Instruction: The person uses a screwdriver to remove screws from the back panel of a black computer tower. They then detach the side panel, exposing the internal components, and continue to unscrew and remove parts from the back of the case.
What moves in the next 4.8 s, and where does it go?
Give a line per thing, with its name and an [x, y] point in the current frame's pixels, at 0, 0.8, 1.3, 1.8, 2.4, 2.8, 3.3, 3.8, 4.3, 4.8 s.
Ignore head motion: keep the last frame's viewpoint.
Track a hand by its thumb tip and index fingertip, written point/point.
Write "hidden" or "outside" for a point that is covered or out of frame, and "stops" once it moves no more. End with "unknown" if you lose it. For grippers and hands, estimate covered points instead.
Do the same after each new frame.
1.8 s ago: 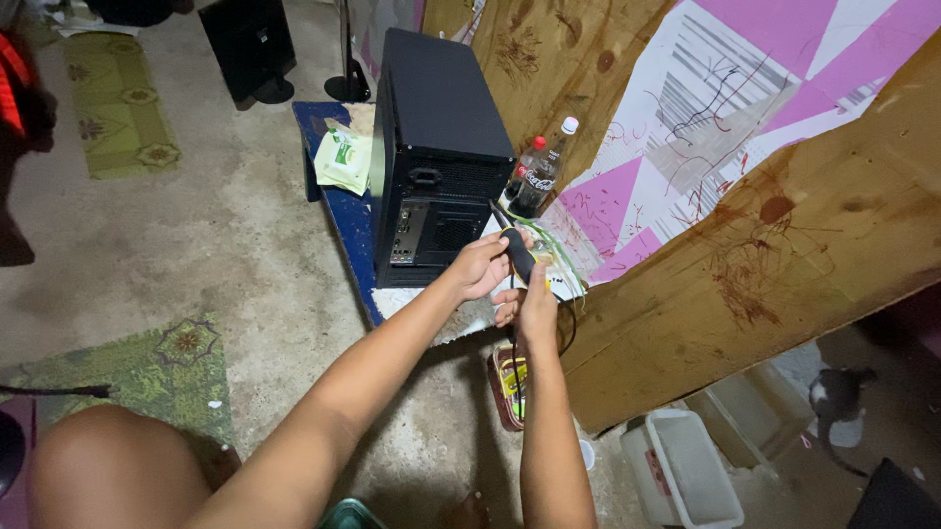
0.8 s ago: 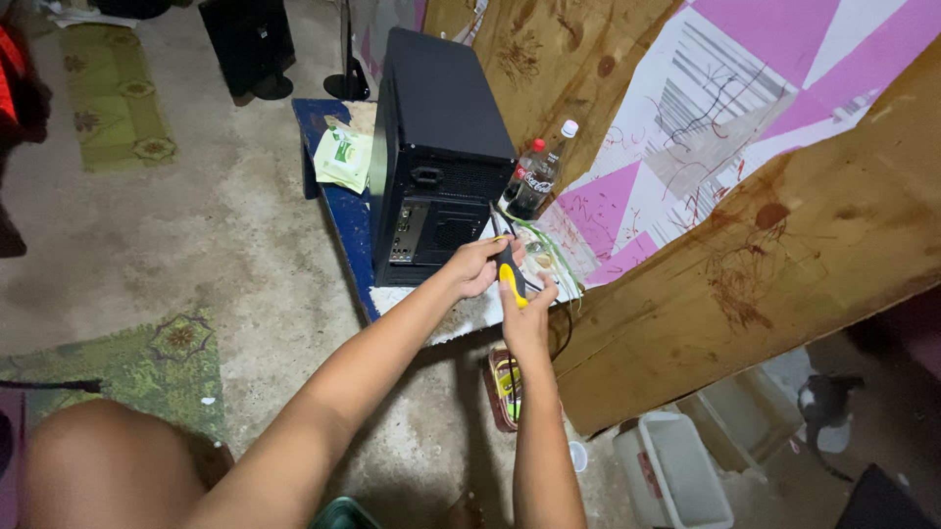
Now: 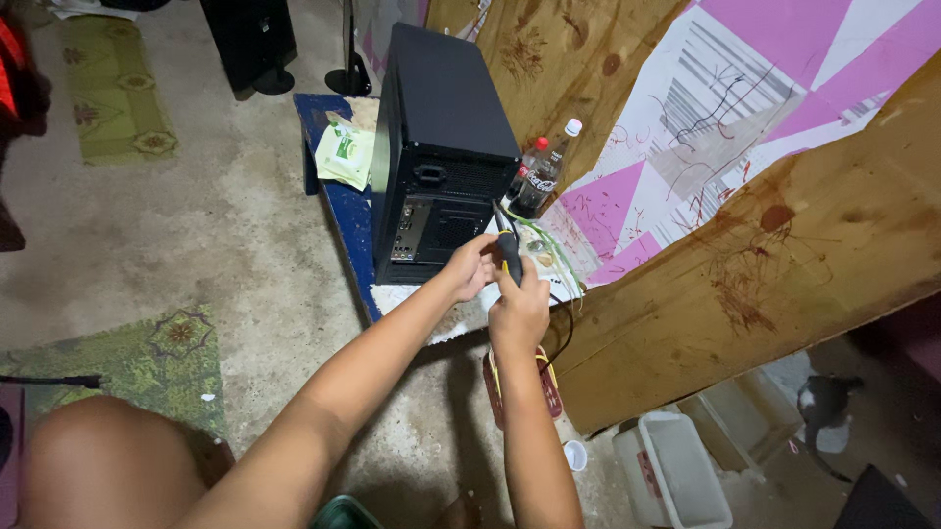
left hand: [493, 235]/[505, 244] [499, 242]/[517, 240] [493, 229]/[515, 242] [499, 233]/[508, 243] [492, 244]/[512, 241] [503, 242]/[510, 253] [498, 249]/[511, 248] [489, 217]/[502, 226] [501, 227]/[508, 228] [479, 206]/[497, 213]
right hand: [508, 293]/[499, 274] [529, 275]/[513, 277] [511, 292]/[522, 258] [484, 287]/[485, 266] [510, 283]/[505, 285] [503, 293]/[511, 261] [513, 275]/[540, 266] [512, 283]/[526, 266] [510, 276]/[544, 256] [527, 287]/[534, 258]

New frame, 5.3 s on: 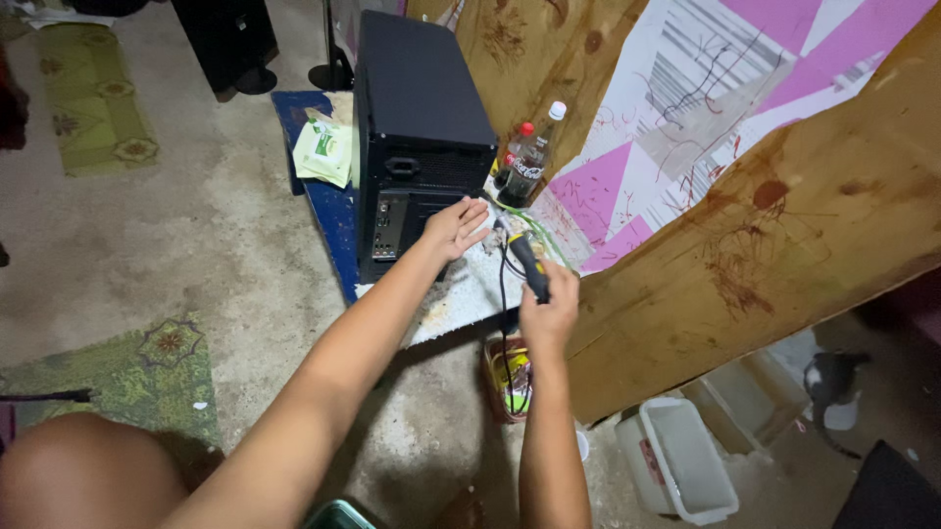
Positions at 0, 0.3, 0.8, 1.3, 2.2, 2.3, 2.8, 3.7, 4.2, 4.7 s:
black and yellow screwdriver: [522, 250] [566, 250] [596, 255] [603, 254] [506, 247] [475, 244] [414, 252] [423, 253] [422, 252] [416, 243]
left hand: [467, 200]/[478, 203] [483, 222]/[493, 221] [499, 275]/[498, 276] [494, 264]/[498, 260] [439, 255]/[438, 249] [410, 255]/[408, 248] [391, 207]/[359, 185] [405, 211]/[371, 190] [404, 219]/[375, 189] [398, 226]/[375, 190]
right hand: [527, 286]/[544, 261] [561, 282]/[584, 265] [588, 285]/[609, 274] [595, 283]/[615, 273] [528, 275]/[509, 268] [499, 272]/[481, 264] [433, 279]/[425, 271] [433, 279]/[433, 273] [434, 275]/[431, 271] [413, 274]/[432, 249]

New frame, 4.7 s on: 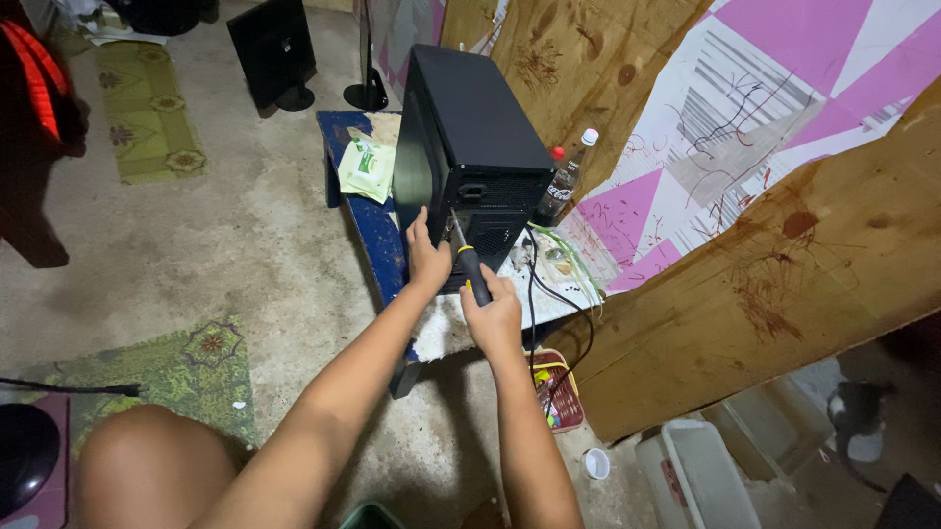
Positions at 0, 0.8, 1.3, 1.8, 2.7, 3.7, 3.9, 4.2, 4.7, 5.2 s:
left hand: [441, 241]/[422, 207] [475, 246]/[482, 257] [462, 242]/[492, 248] [471, 238]/[476, 253] [463, 241]/[483, 251] [464, 243]/[487, 254] [476, 246]/[484, 256] [478, 254]/[489, 255] [470, 261]/[487, 248] [460, 250]/[468, 255]
right hand: [464, 288]/[481, 266] [479, 284]/[500, 253] [484, 287]/[503, 268] [475, 297]/[467, 282] [490, 297]/[487, 273] [483, 294]/[489, 270] [484, 302]/[480, 275] [491, 295]/[504, 267] [508, 291]/[509, 278] [474, 313]/[472, 288]

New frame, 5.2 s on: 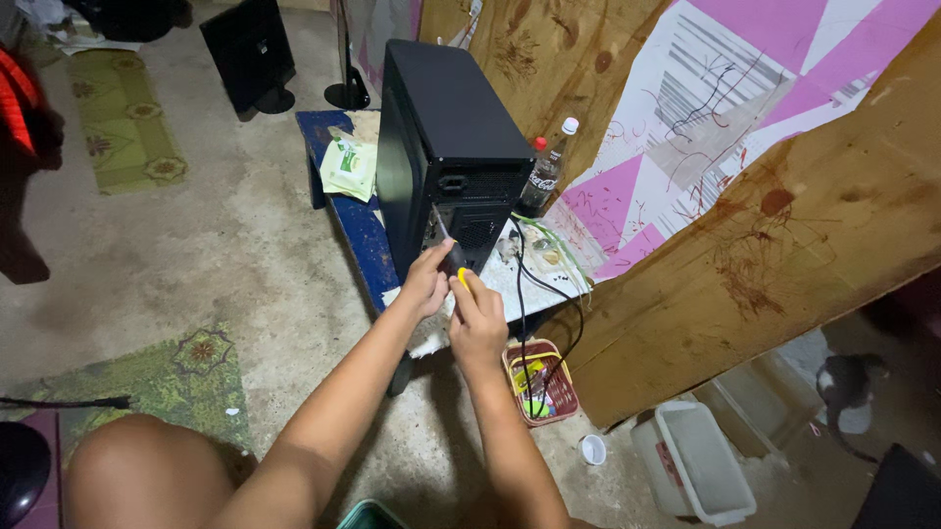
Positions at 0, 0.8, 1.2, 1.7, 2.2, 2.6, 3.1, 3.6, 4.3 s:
black and yellow screwdriver: [454, 254] [460, 257] [465, 258] [510, 241] [615, 246] [632, 267] [631, 281] [532, 288] [498, 291]
left hand: [445, 244]/[453, 248] [449, 252]/[466, 236] [428, 233]/[444, 230] [426, 208]/[438, 209] [457, 227]/[462, 232] [512, 282]/[510, 289] [511, 270]/[507, 273] [502, 284]/[500, 280] [429, 170]/[419, 151]
right hand: [459, 303]/[456, 278] [472, 291]/[485, 278] [477, 294]/[493, 276] [521, 276]/[535, 261] [617, 287]/[631, 275] [632, 306]/[642, 298] [632, 314]/[638, 307] [534, 306]/[546, 300] [490, 317]/[516, 299]

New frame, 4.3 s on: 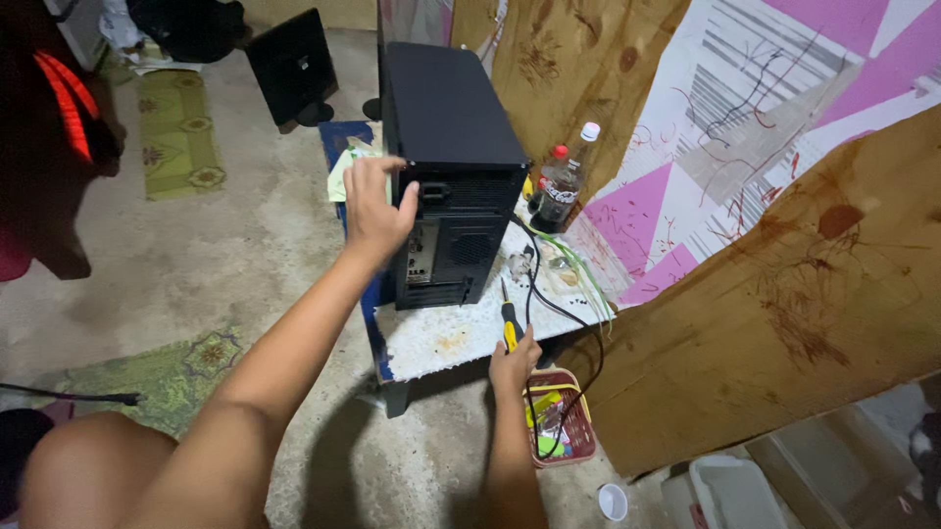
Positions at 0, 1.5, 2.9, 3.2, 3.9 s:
black and yellow screwdriver: [509, 314] [489, 305] stops
left hand: [415, 185]/[401, 164] [409, 194]/[409, 177] [425, 162]/[406, 172] stops
right hand: [501, 341]/[531, 324] [447, 207]/[475, 160] [430, 218]/[458, 200] [435, 219]/[466, 194] [460, 218]/[478, 200]

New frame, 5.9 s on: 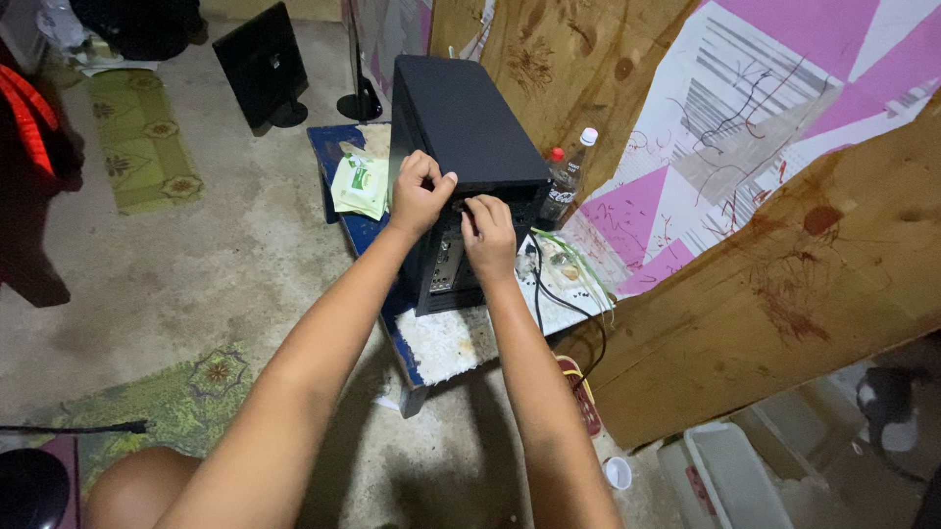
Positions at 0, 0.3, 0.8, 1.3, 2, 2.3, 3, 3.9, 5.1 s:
left hand: [451, 174]/[433, 184] [450, 175]/[436, 184] [442, 180]/[436, 183] [453, 201]/[434, 187] [442, 201]/[431, 191] [440, 202]/[429, 191] [438, 205]/[430, 192] [435, 235]/[427, 170] [428, 256]/[406, 187]
right hand: [465, 215]/[469, 199] [465, 219]/[471, 197] [464, 215]/[469, 198] [456, 157]/[472, 136] [479, 157]/[470, 155] [480, 157]/[471, 156] [472, 162]/[466, 155] [509, 171]/[507, 156] [501, 320]/[513, 317]

